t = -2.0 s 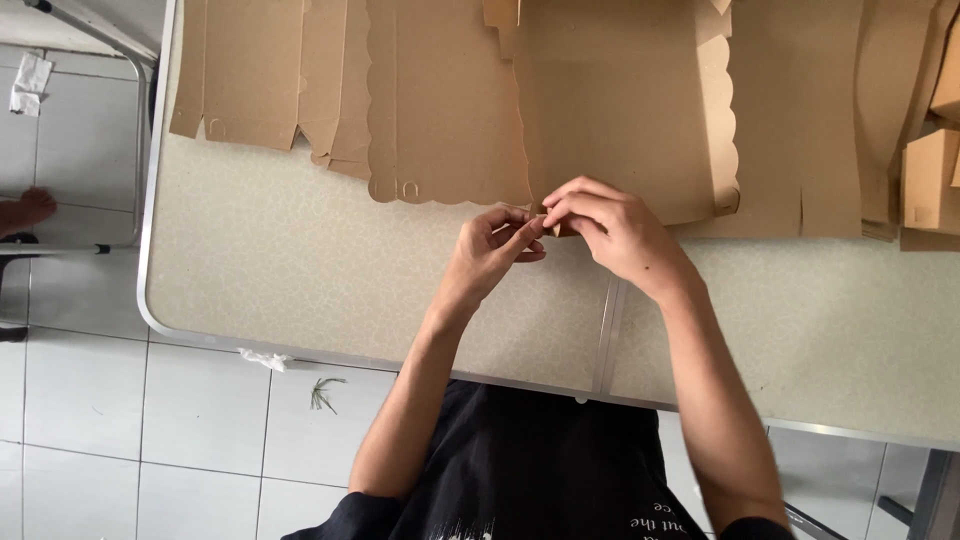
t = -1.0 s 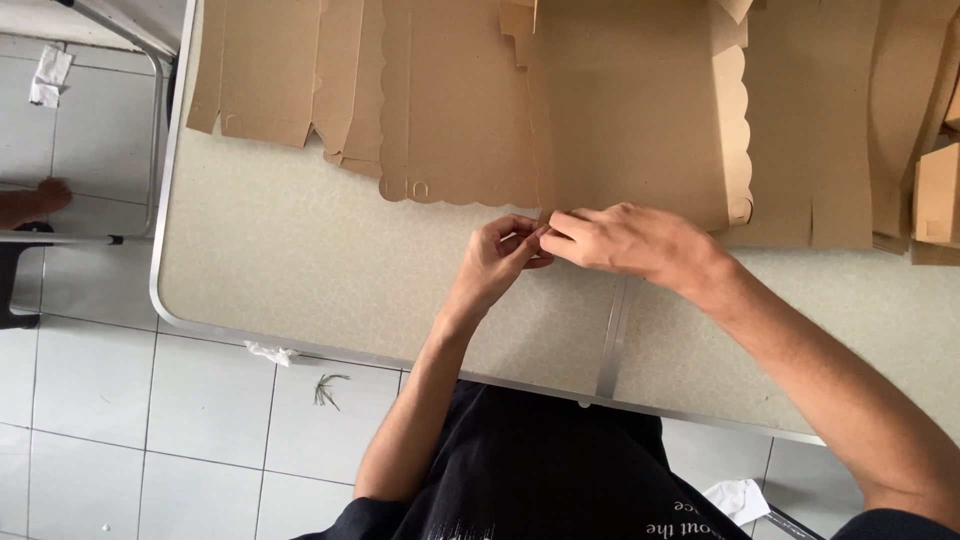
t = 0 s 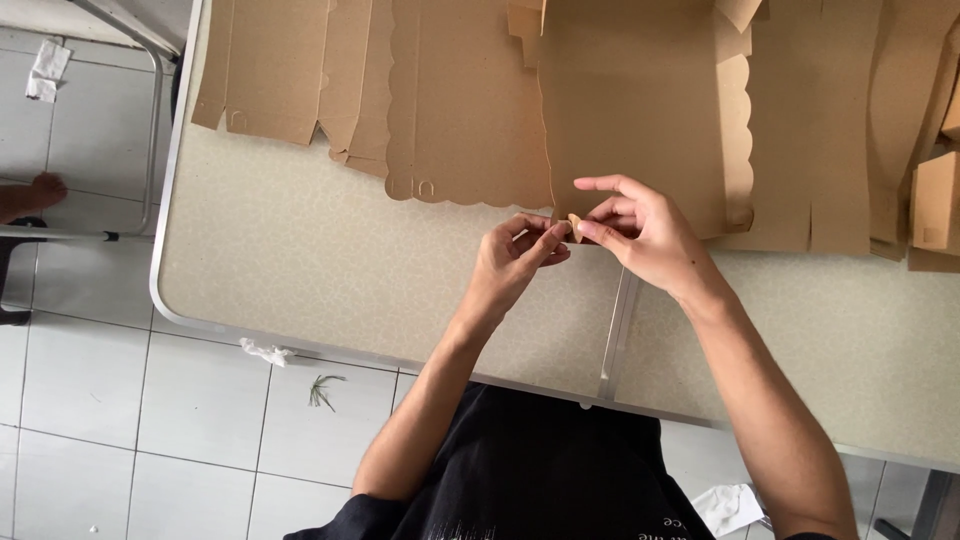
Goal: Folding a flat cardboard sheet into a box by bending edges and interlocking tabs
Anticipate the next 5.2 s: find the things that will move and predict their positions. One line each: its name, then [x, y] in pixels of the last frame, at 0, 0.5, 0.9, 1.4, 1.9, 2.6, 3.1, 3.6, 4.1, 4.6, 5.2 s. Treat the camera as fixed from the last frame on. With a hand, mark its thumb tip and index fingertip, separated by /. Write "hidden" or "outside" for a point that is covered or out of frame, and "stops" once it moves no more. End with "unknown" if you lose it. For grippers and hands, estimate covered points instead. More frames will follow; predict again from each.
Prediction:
brown cardboard clamshell box with scalloped lid: [642, 93] [637, 97] [637, 99] [638, 101] [639, 103] [642, 103] [647, 106] [651, 107] stops
left hand: [566, 228]/[562, 231] [570, 231]/[566, 234] [574, 231]/[566, 232] [569, 231]/[563, 231] [568, 231]/[563, 233] [575, 231]/[555, 234] [564, 237]/[555, 243] [568, 237]/[577, 251] [579, 238]/[580, 261] [580, 218]/[586, 252] [570, 219]/[565, 249]
right hand: [581, 230]/[576, 182] [579, 235]/[583, 184] [584, 233]/[591, 195] [585, 223]/[584, 192] [567, 237]/[570, 223] [578, 239]/[578, 243] [578, 241]/[582, 246] [587, 241]/[588, 249] [613, 248]/[583, 240] [624, 249]/[588, 243] [613, 271]/[622, 267]

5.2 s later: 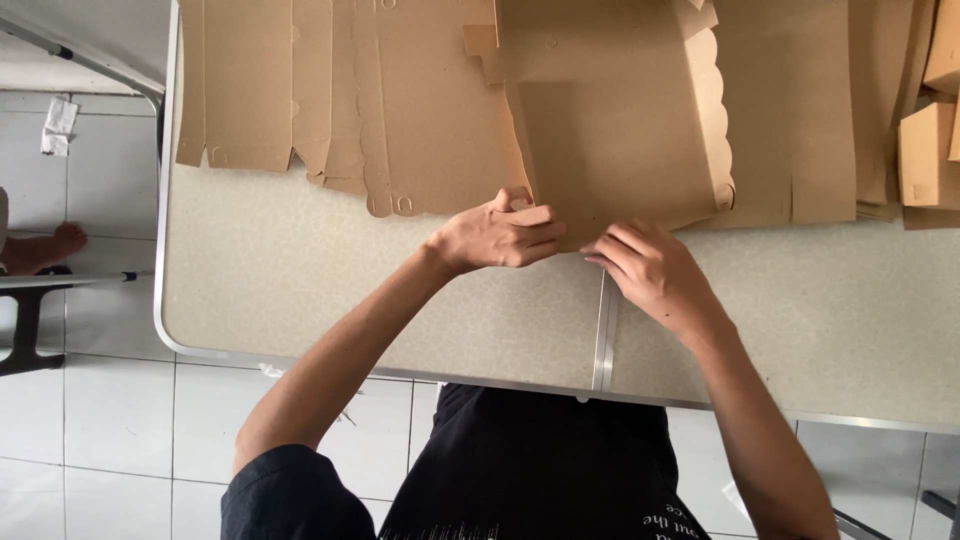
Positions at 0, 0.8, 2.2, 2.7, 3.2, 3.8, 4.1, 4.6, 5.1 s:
brown cardboard clamshell box with scalloped lid: [607, 94] [606, 90] [599, 82] [588, 82] [590, 84] [585, 86] [582, 81] [588, 78] [578, 78]
left hand: [539, 214]/[536, 245] [546, 235]/[541, 237] [514, 240]/[520, 251] [499, 237]/[511, 256] [491, 252]/[506, 255] [494, 261]/[488, 258] [503, 255]/[495, 257] [540, 248]/[510, 172] [486, 165]/[474, 119]
right hand: [588, 262]/[596, 257] [596, 241]/[594, 246] [561, 257]/[560, 262] [554, 257]/[555, 255] [567, 266]/[569, 260] [639, 265]/[642, 259] [705, 239]/[704, 184] [680, 185]/[727, 128] [645, 190]/[654, 136]

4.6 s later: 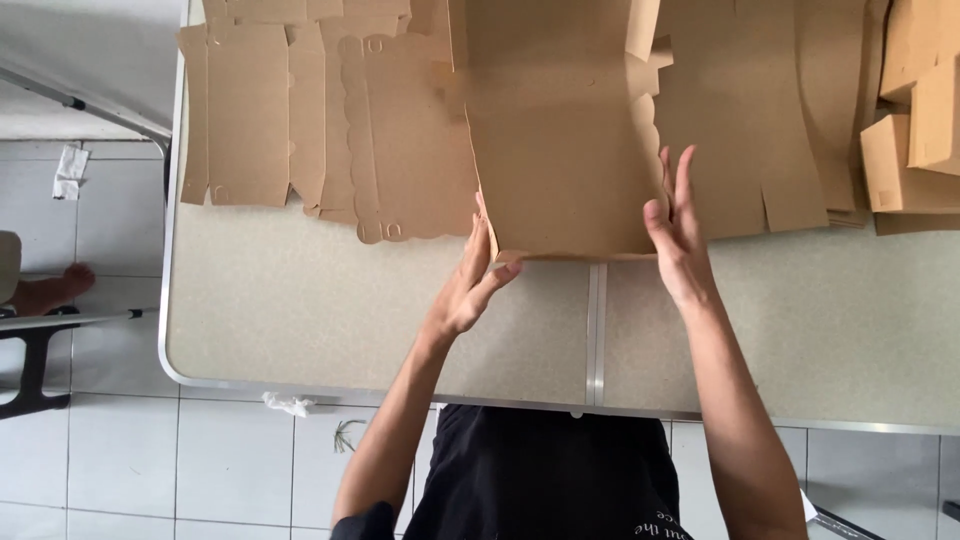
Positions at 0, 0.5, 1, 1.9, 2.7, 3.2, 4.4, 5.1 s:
brown cardboard clamshell box with scalloped lid: [558, 108] [548, 109] [546, 106] [550, 119] [550, 131] [548, 137] [576, 177] [597, 164]
left hand: [522, 265]/[492, 195] [467, 190]/[457, 149] [498, 172]/[478, 133] [462, 229]/[441, 261] [469, 282]/[460, 302] [466, 301]/[461, 321] [554, 303]/[530, 320] [538, 262]/[522, 249]
right hand: [651, 201]/[691, 147] [618, 207]/[624, 157] [611, 172]/[625, 130] [637, 217]/[660, 227] [626, 286]/[650, 315] [626, 295]/[646, 323] [700, 219]/[696, 190] [601, 298]/[602, 233]

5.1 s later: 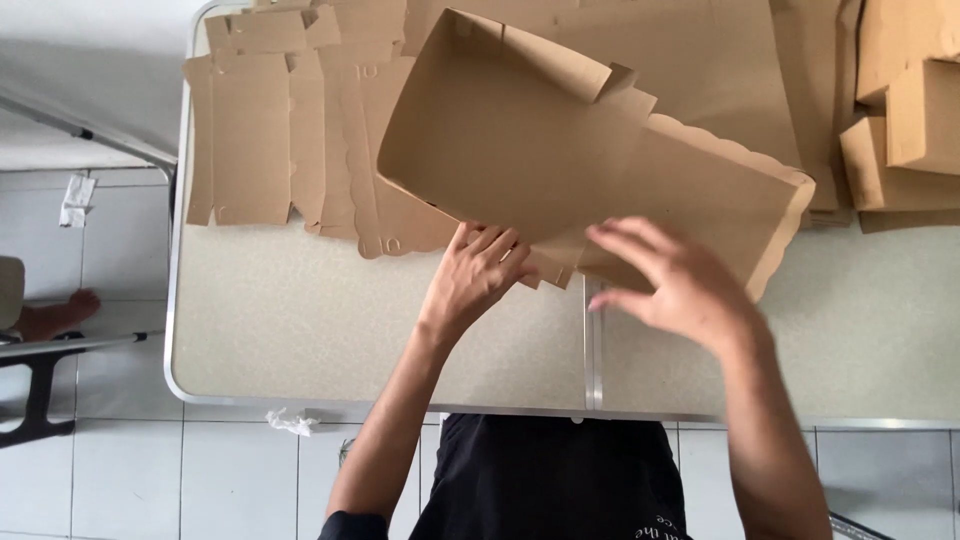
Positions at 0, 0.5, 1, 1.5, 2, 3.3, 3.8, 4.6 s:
brown cardboard clamshell box with scalloped lid: [585, 172] [590, 167] [597, 173] [609, 170] [617, 165] [611, 172] [524, 165] [601, 165]
left hand: [533, 269]/[516, 256] [538, 258]/[528, 262] [554, 250]/[534, 243] [576, 266]/[582, 244] [608, 299]/[616, 268] [600, 283]/[576, 275] [575, 262]/[550, 225] [556, 289]/[572, 272]
right hand: [593, 301]/[592, 239] [553, 293]/[558, 259] [592, 264]/[601, 263] [618, 277]/[630, 251] [765, 244]/[755, 262] [609, 261]/[663, 216] [587, 252]/[608, 201] [624, 296]/[666, 245]

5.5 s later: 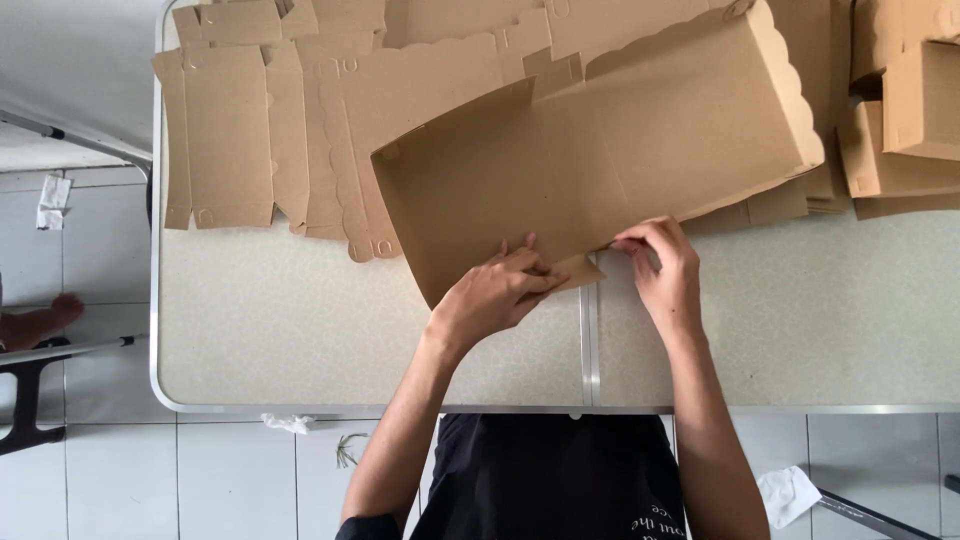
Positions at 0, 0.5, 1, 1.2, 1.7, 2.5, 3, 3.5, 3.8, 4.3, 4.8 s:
brown cardboard clamshell box with scalloped lid: [593, 158] [582, 158] [610, 150] [608, 143] [622, 149] [612, 162] [607, 162] [603, 153] [591, 162] [560, 188] [559, 213]
left hand: [547, 301]/[561, 285] [549, 280]/[549, 282] [538, 222]/[525, 186] [540, 111]/[497, 36] [538, 70]/[548, 45] [533, 80]/[564, 83] [529, 84]/[548, 80] [521, 76]/[538, 69] [506, 122]/[533, 26] [500, 133]/[474, 129] [524, 171]/[514, 170]
right hand: [620, 233]/[617, 240] [580, 278]/[574, 269] [605, 261]/[603, 264] [595, 263]/[600, 260] [612, 257]/[614, 268] [613, 261]/[621, 251] [585, 278]/[594, 248] [653, 235]/[637, 208] [645, 226]/[634, 184] [587, 245]/[588, 188] [631, 204]/[639, 200]

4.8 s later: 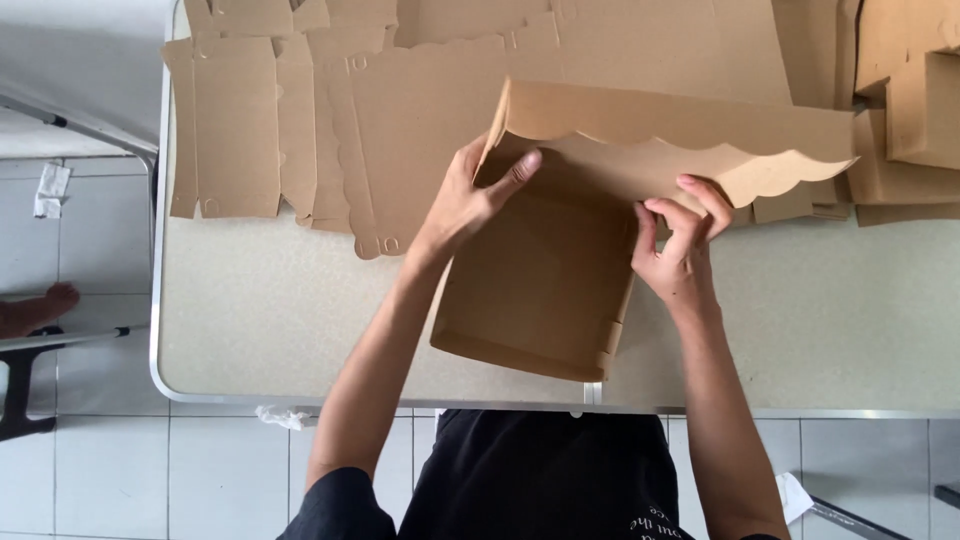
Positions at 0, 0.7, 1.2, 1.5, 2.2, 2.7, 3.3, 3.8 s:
brown cardboard clamshell box with scalloped lid: [570, 210] [571, 222] [573, 204] [566, 208] [547, 170] [538, 179] [542, 184] [549, 191]
left hand: [538, 166]/[527, 165] [503, 180]/[475, 150] [509, 136]/[500, 196] [494, 169]/[475, 119] [490, 148]/[568, 92] [520, 155]/[541, 122] [578, 180]/[625, 152] [629, 187]/[630, 176]
right hand: [640, 204]/[650, 199] [671, 201]/[696, 203] [667, 171]/[691, 182] [635, 165]/[694, 133] [612, 110]/[668, 41] [605, 191]/[654, 131] [641, 217]/[641, 199] [658, 216]/[654, 193]

